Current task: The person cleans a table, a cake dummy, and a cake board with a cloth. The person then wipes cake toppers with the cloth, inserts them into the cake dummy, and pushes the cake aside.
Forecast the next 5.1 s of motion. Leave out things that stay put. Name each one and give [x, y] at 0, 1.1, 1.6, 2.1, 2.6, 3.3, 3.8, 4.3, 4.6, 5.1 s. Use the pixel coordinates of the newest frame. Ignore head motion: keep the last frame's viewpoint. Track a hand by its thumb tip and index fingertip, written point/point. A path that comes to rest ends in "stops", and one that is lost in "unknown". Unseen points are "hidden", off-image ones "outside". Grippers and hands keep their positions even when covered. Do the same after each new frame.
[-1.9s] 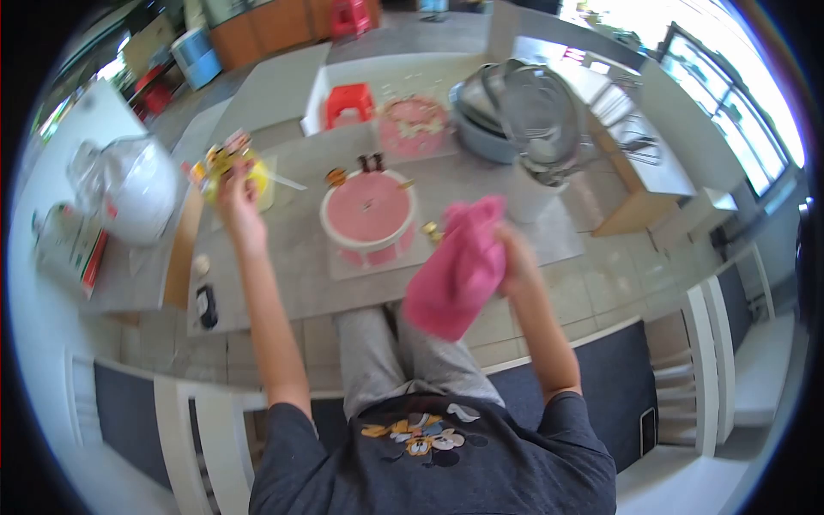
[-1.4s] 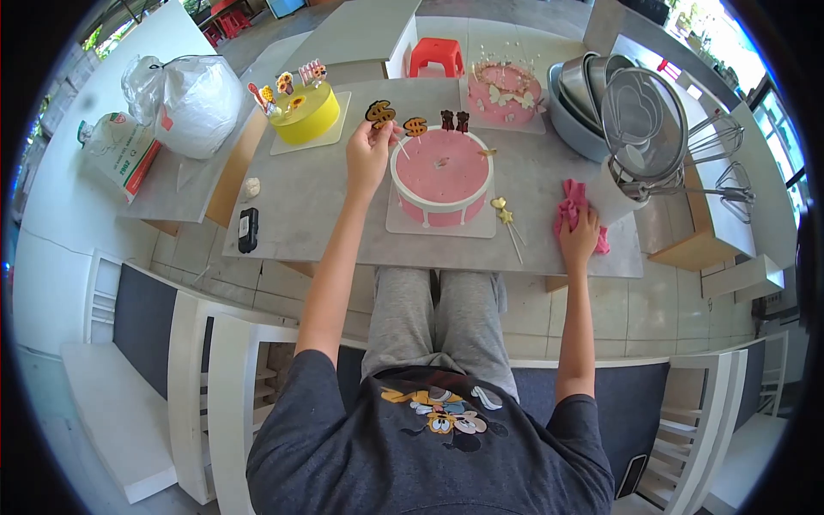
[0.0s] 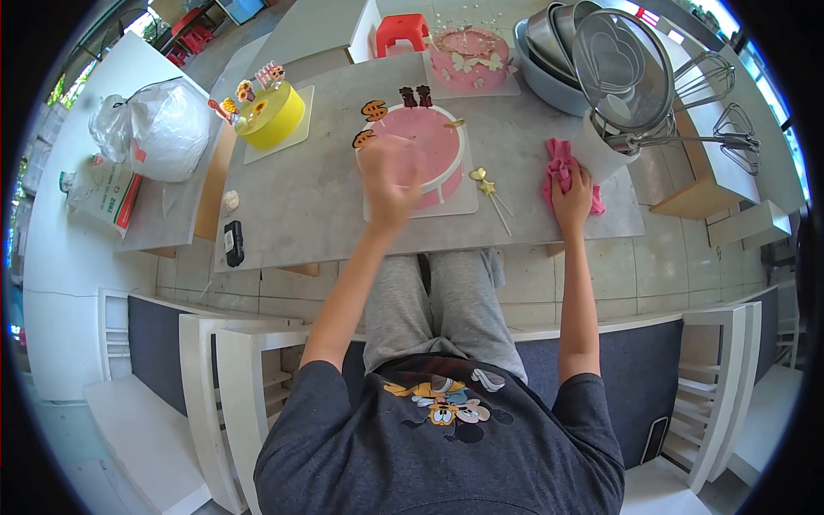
pink cloth: [564, 175] [548, 183] [422, 179] [432, 176] [429, 190] [455, 211] [461, 224] [415, 234] [427, 243] [410, 214]
gold star topper: [487, 188] [455, 165] [436, 158] [415, 151] [390, 143] [429, 159] [257, 122] [422, 150] [309, 123] [392, 153]
left hand: [429, 162]/[413, 145] [458, 161]/[463, 148] [406, 168]/[409, 152] [409, 163]/[402, 144] [392, 151]/[378, 129] [424, 169]/[430, 162] [280, 125]/[283, 118] [410, 162]/[419, 157] [320, 127]/[325, 118] [391, 166]/[401, 155]
right hand: [557, 174]/[571, 161] [581, 159]/[576, 148] [406, 163]/[424, 132] [413, 157]/[423, 133] [452, 141]/[437, 136] [436, 184]/[449, 150] [471, 165]/[468, 157] [416, 178]/[401, 170] [423, 203]/[412, 195] [405, 168]/[398, 165]

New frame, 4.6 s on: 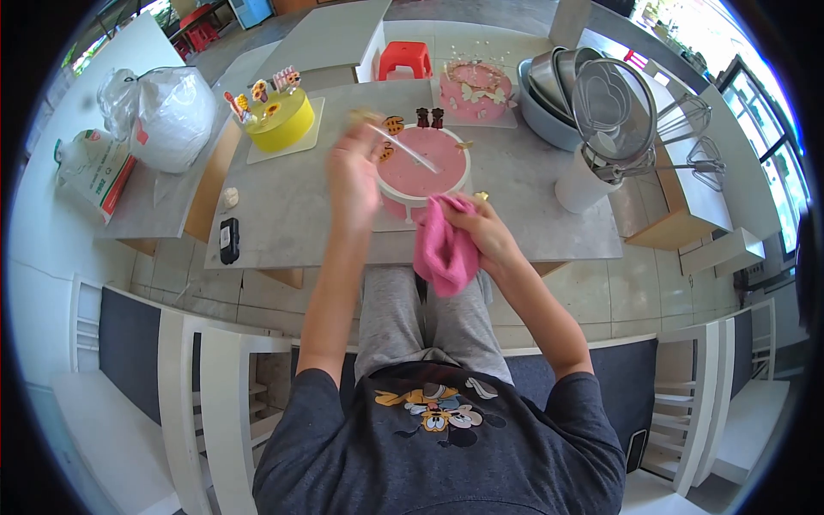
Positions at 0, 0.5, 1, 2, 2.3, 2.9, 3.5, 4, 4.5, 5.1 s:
pink cloth: [445, 245] [437, 215] [441, 249] [472, 185] [549, 186] [551, 192] [550, 192] [549, 191] [549, 193] [552, 222]
gold star topper: [362, 120] [433, 158] [400, 146] [423, 156] [411, 108] [451, 118] [450, 117] [454, 122] [448, 130] [448, 130]
left hand: [366, 127]/[371, 119] [423, 171]/[433, 163] [394, 153]/[405, 145] [415, 162]/[419, 158] [413, 112]/[415, 113] [451, 123]/[452, 122] [451, 123]/[452, 119] [451, 122]/[455, 120] [446, 131]/[449, 124] [496, 211]/[487, 187]
right hand: [446, 208]/[435, 201] [439, 174]/[429, 172] [436, 203]/[432, 199] [487, 158]/[484, 140] [555, 177]/[557, 170] [541, 204]/[542, 189] [541, 205]/[542, 189] [539, 205]/[540, 189] [539, 204]/[540, 188] [532, 233]/[541, 210]

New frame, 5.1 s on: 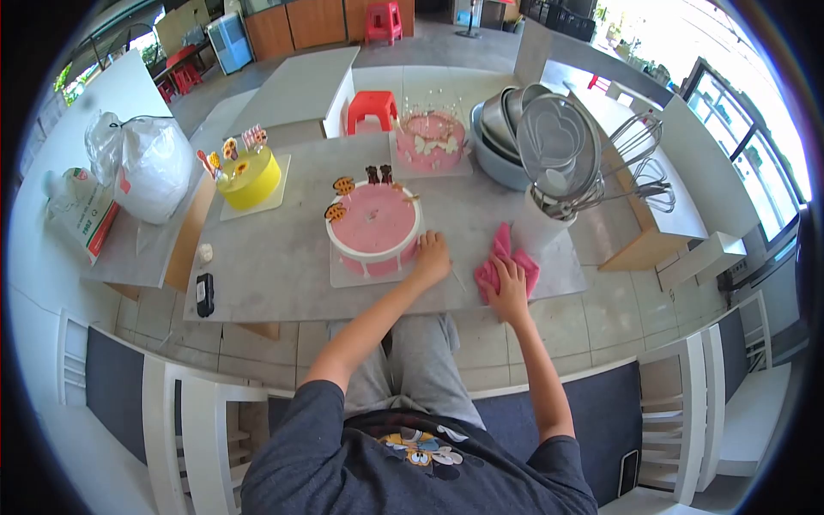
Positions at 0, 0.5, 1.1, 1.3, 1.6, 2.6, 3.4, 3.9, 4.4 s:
pink cloth: [505, 267] [512, 267] [464, 244] [442, 241] [441, 234] [419, 243] [428, 257] [422, 248] [409, 262]
gold heart topper: [444, 253] [451, 258] [432, 216] [427, 215] [418, 237] [395, 216] [405, 212] [411, 209] [389, 244]
left hand: [451, 260]/[440, 238] [455, 261]/[450, 254] [434, 214]/[438, 213] [426, 215]/[433, 211] [430, 241]/[435, 228] [394, 220]/[401, 211] [397, 255]/[397, 251] [391, 234]/[401, 225] [385, 237]/[387, 234]
right hand: [486, 279]/[493, 256] [521, 252]/[510, 247] [501, 224]/[482, 213] [482, 221]/[466, 206] [435, 236]/[440, 223] [423, 233]/[422, 217] [430, 248]/[429, 233] [438, 230]/[425, 215] [400, 250]/[403, 232]

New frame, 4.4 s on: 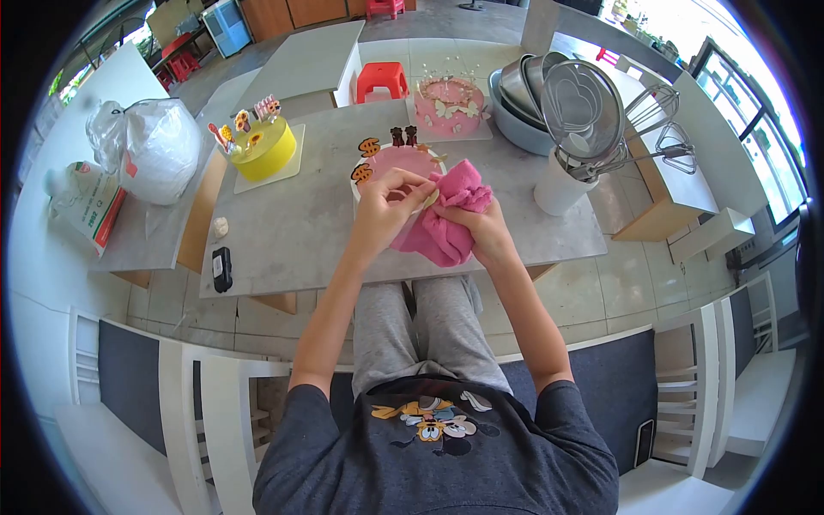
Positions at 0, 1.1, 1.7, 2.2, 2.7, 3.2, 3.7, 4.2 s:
pink cloth: [449, 215] [486, 192] [441, 235] [447, 242] [492, 255] [512, 235] stops
gold heart topper: [429, 197] [420, 183] [402, 206] [424, 204] [282, 142] [347, 161] [339, 164] [373, 176]
left hand: [425, 189]/[426, 187] [421, 182]/[423, 174] [419, 211]/[430, 201] [430, 207]/[431, 202] [298, 148]/[298, 146] [359, 165]/[349, 168] [351, 167]/[343, 167] [376, 181]/[369, 178]
right hand: [440, 203]/[441, 186] [480, 180]/[483, 164] [434, 228]/[431, 214] [440, 227]/[435, 215] [502, 222]/[500, 221] [522, 205]/[529, 206] stops

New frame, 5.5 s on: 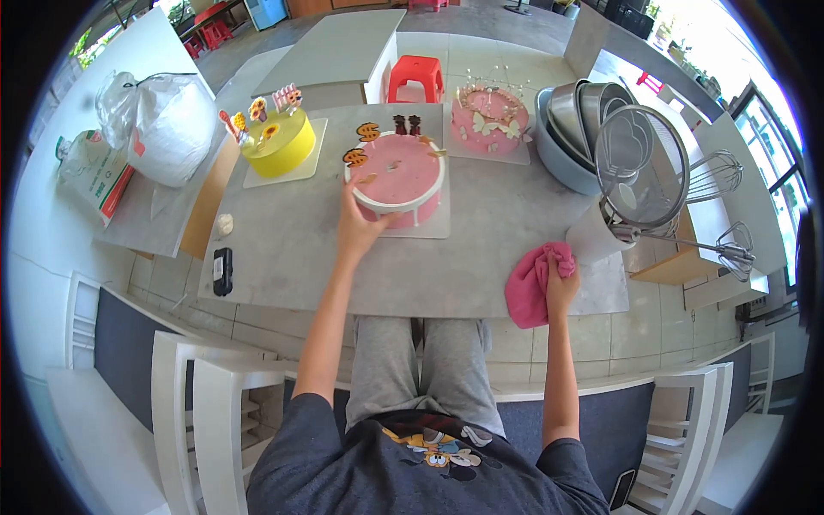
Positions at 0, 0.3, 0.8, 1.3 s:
pink cake dummy with white trim on board: [398, 178] [388, 142] [400, 110] [397, 111]
left hand: [399, 213]/[361, 177] [387, 173]/[351, 141] [400, 134]/[368, 103] [334, 173]/[312, 154]

